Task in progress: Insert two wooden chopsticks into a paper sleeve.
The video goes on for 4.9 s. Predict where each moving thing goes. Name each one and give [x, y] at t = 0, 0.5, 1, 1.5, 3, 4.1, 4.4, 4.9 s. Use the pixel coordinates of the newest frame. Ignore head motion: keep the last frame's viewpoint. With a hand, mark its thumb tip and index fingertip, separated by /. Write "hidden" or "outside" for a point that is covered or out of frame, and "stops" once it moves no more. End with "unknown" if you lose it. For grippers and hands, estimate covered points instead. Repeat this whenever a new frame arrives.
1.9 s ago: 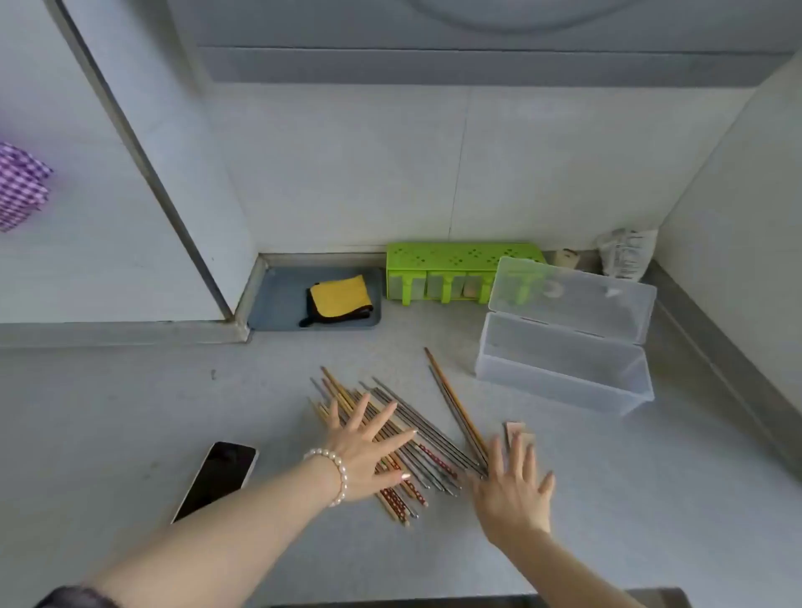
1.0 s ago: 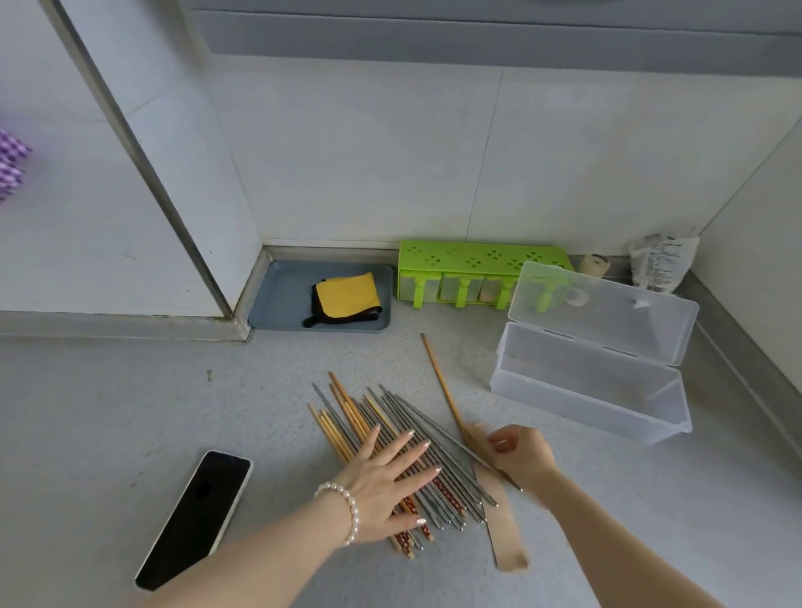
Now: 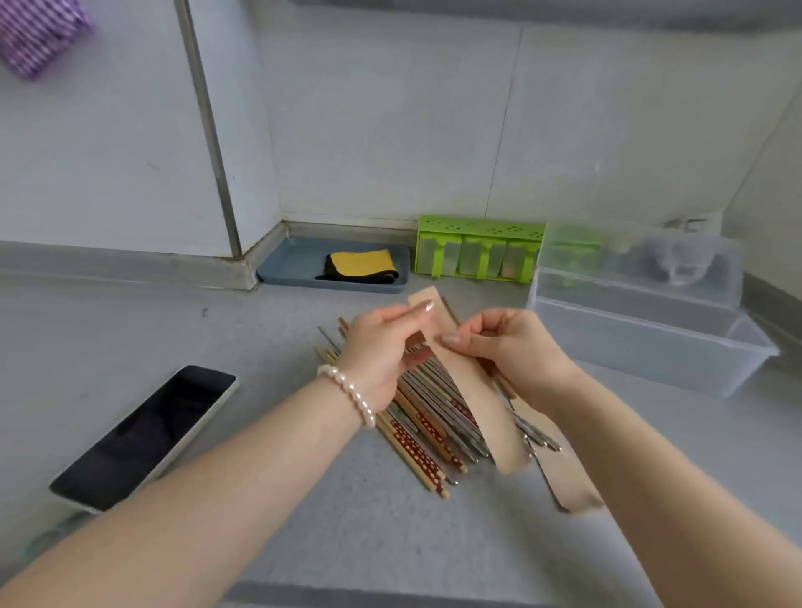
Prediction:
brown paper sleeve: [472, 380] [505, 413] [461, 303] [496, 285] [371, 326] [356, 346] [358, 348] [375, 347]
plain wooden chopstick: hidden hidden hidden hidden hidden [419, 367] [426, 361] [489, 273]
left hand: [437, 310]/[440, 314] [473, 306]/[472, 300] [405, 254]/[396, 264] [454, 277]/[448, 225] [369, 261]/[373, 263] [382, 279]/[393, 288] [384, 281]/[395, 291] [398, 280]/[411, 286]
right hand: [438, 336]/[453, 343] [501, 411]/[487, 384] [496, 338]/[506, 334] [555, 309]/[550, 296] [390, 414]/[408, 399] [435, 409]/[450, 389] [449, 385]/[455, 382] [502, 282]/[481, 266]

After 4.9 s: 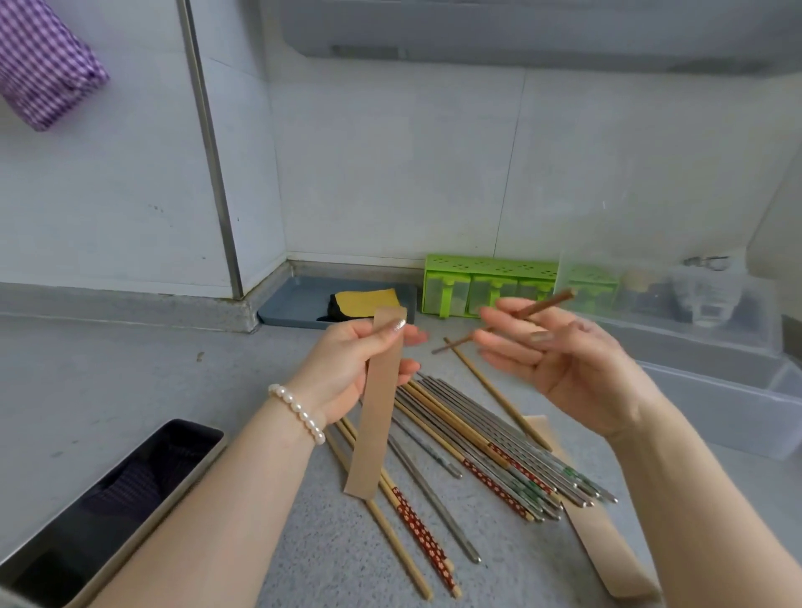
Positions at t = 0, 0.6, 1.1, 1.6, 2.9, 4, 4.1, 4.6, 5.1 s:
brown paper sleeve: [377, 401] [385, 439] [382, 437] [383, 437] [390, 450] [389, 433] [391, 434] [388, 437] [386, 463]
plain wooden chopstick: [504, 322] [591, 313] [602, 316] [602, 317] [571, 322] [406, 366] [405, 367] [404, 370] [419, 402]
plain wooden chopstick: hidden hidden hidden hidden hidden [459, 426] [462, 428] [482, 294] [558, 333]
left hand: [403, 327]/[417, 333] [452, 398]/[453, 397] [450, 401]/[449, 399] [449, 396]/[456, 396] [464, 412]/[474, 391] [420, 360]/[423, 347] [422, 360]/[423, 348] [423, 362]/[424, 346] [445, 395]/[450, 380]
right hand: [520, 332]/[494, 314] [686, 262]/[640, 285] [704, 256]/[658, 280] [693, 264]/[648, 289] [637, 256]/[602, 273] [464, 449]/[484, 442] [458, 449]/[483, 439] [551, 323]/[556, 315] [663, 293]/[648, 309]

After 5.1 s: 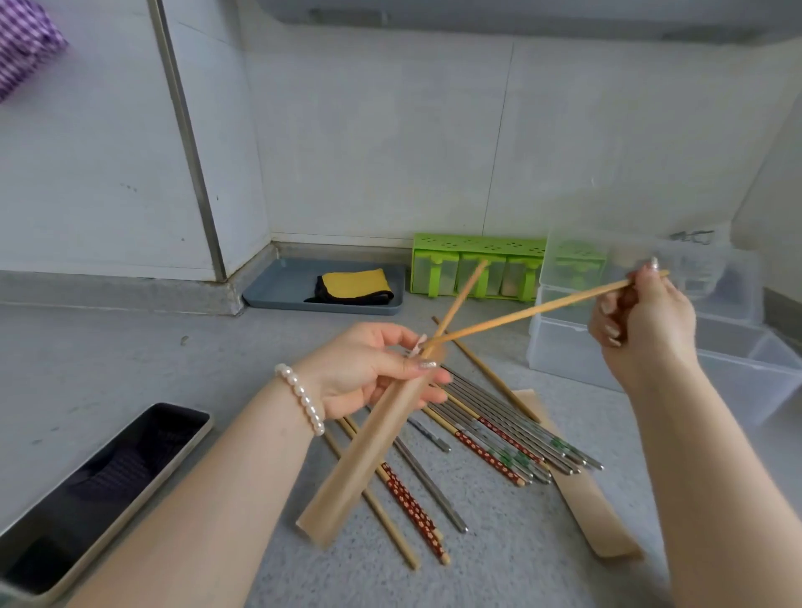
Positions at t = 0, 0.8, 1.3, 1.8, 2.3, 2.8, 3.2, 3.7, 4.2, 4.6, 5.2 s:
brown paper sleeve: [375, 439] [366, 449] [374, 436] [385, 436] [435, 393] [488, 336] [480, 336] [474, 336] [452, 346] [462, 349] [438, 327]
plain wooden chopstick: [407, 379] [416, 396] [438, 382] [439, 387] [482, 358] [555, 311] [543, 311] [519, 319] [490, 330] [498, 332] [469, 331]
plain wooden chopstick: [545, 307] [553, 321] [472, 358] [446, 385] [487, 361] [559, 315] [546, 315] [522, 322] [493, 333] [501, 336] [472, 335]
left hand: [433, 371]/[438, 356] [433, 397]/[444, 382] [443, 393]/[452, 380] [446, 390]/[452, 376] [458, 388]/[464, 379] [434, 358]/[441, 350] [435, 351]/[437, 344] [439, 357]/[435, 344] [338, 305]/[412, 321] [363, 302]/[428, 338] [383, 316]/[394, 320]
right hand: [649, 265]/[635, 280] [645, 252]/[634, 277] [545, 278]/[545, 297] [494, 306]/[501, 323] [567, 275]/[574, 262] [646, 260]/[659, 249] [635, 261]/[646, 250] [589, 276]/[604, 254] [572, 285]/[585, 264] [575, 284]/[583, 265] [524, 334]/[522, 329]

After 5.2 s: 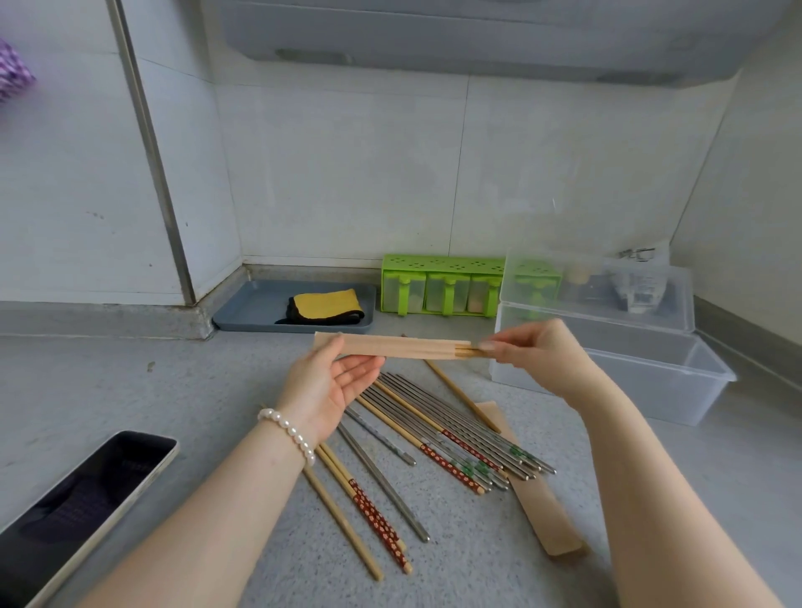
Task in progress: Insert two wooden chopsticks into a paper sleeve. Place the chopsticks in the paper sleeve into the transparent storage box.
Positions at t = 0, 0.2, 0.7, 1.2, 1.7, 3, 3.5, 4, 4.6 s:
brown paper sleeve: [392, 347] [398, 356] [578, 297] [585, 370] [568, 390] stops
plain wooden chopstick: [420, 350] [426, 362] [613, 304] [624, 377] [614, 402] stops
plain wooden chopstick: [422, 353] [429, 365] [616, 307] [627, 380] [616, 405] stops
left hand: [348, 336]/[359, 340] [359, 340]/[372, 344] [551, 439]/[546, 406] [537, 366]/[543, 337] [437, 377]/[449, 369] [427, 445]/[435, 410] [376, 412]/[395, 378] [341, 404]/[359, 407] [402, 465]/[406, 458]
right hand: [481, 349]/[479, 345] [459, 376]/[455, 365] [636, 322]/[630, 312] [611, 366]/[638, 386] [592, 330]/[590, 336] [463, 432]/[460, 429] [444, 408]/[448, 414] [421, 458]/[433, 457] [521, 531]/[573, 504]

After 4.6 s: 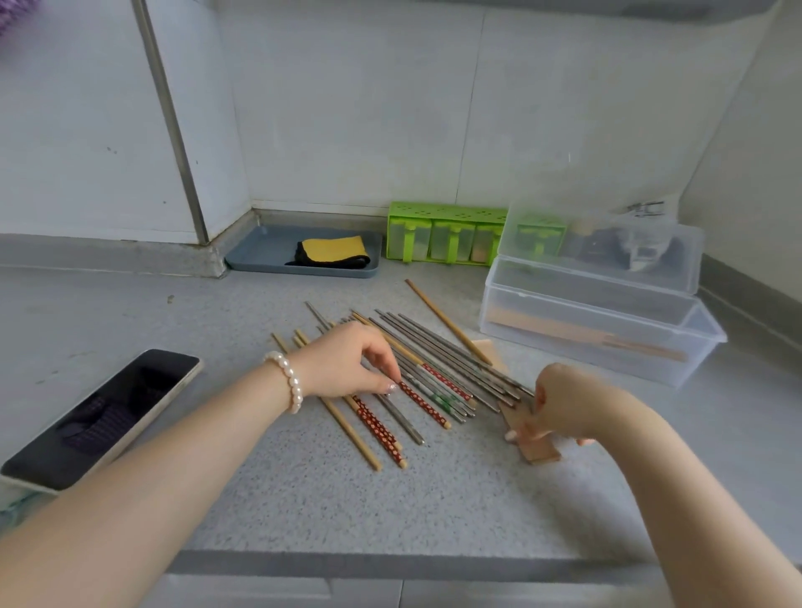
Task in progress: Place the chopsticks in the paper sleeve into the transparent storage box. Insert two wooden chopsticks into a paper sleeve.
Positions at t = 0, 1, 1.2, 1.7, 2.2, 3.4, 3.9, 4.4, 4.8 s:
brown paper sleeve: [515, 407] [558, 328] [521, 269] [380, 298] [367, 326] [321, 340] [300, 325] [325, 356] [327, 364]
plain wooden chopstick: [447, 322] [447, 322] [447, 322] [447, 322] [447, 322] [428, 324] [439, 303] [503, 235] [488, 262]
left hand: [401, 384]/[405, 378] [474, 348]/[477, 316] [484, 340]/[492, 297] [291, 229]/[356, 237] [350, 242]/[375, 254] [336, 276]/[345, 273] [297, 258]/[317, 260] [366, 315]/[374, 314] [377, 326]/[387, 330]
right hand: [504, 443]/[552, 422] [587, 342]/[601, 350] [567, 294]/[565, 297] [413, 331]/[414, 331] [414, 336]/[417, 337] [431, 340]/[454, 342] [470, 305]/[465, 303] [564, 224]/[560, 236] [548, 225]/[543, 238]

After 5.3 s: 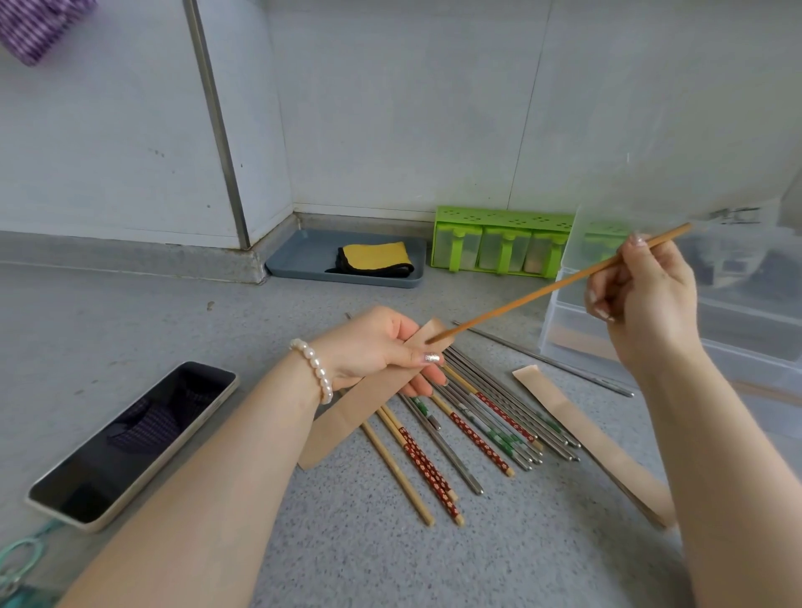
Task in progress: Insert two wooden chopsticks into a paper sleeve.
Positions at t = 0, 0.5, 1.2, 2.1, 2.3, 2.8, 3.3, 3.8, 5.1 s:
brown paper sleeve: [373, 394] [378, 388] [392, 382] [395, 380] [401, 377] [401, 382] [393, 386] [399, 396] [419, 426]
plain wooden chopstick: [559, 285] [577, 272] [599, 264] [604, 266] [607, 260] [627, 259] [621, 266] [563, 295] [447, 383]
left hand: [433, 358]/[440, 363] [436, 338]/[445, 348] [441, 312]/[473, 331] [439, 309]/[472, 329] [446, 309]/[483, 317] [453, 313]/[491, 327] [457, 332]/[478, 346] [467, 349]/[484, 354] [467, 343]/[464, 348]
right hand: [632, 240]/[627, 255] [656, 233]/[650, 248] [679, 221]/[676, 239] [683, 223]/[677, 241] [696, 219]/[695, 241] [720, 206]/[717, 234] [702, 208]/[697, 230] [618, 229]/[643, 266] [466, 307]/[487, 320]

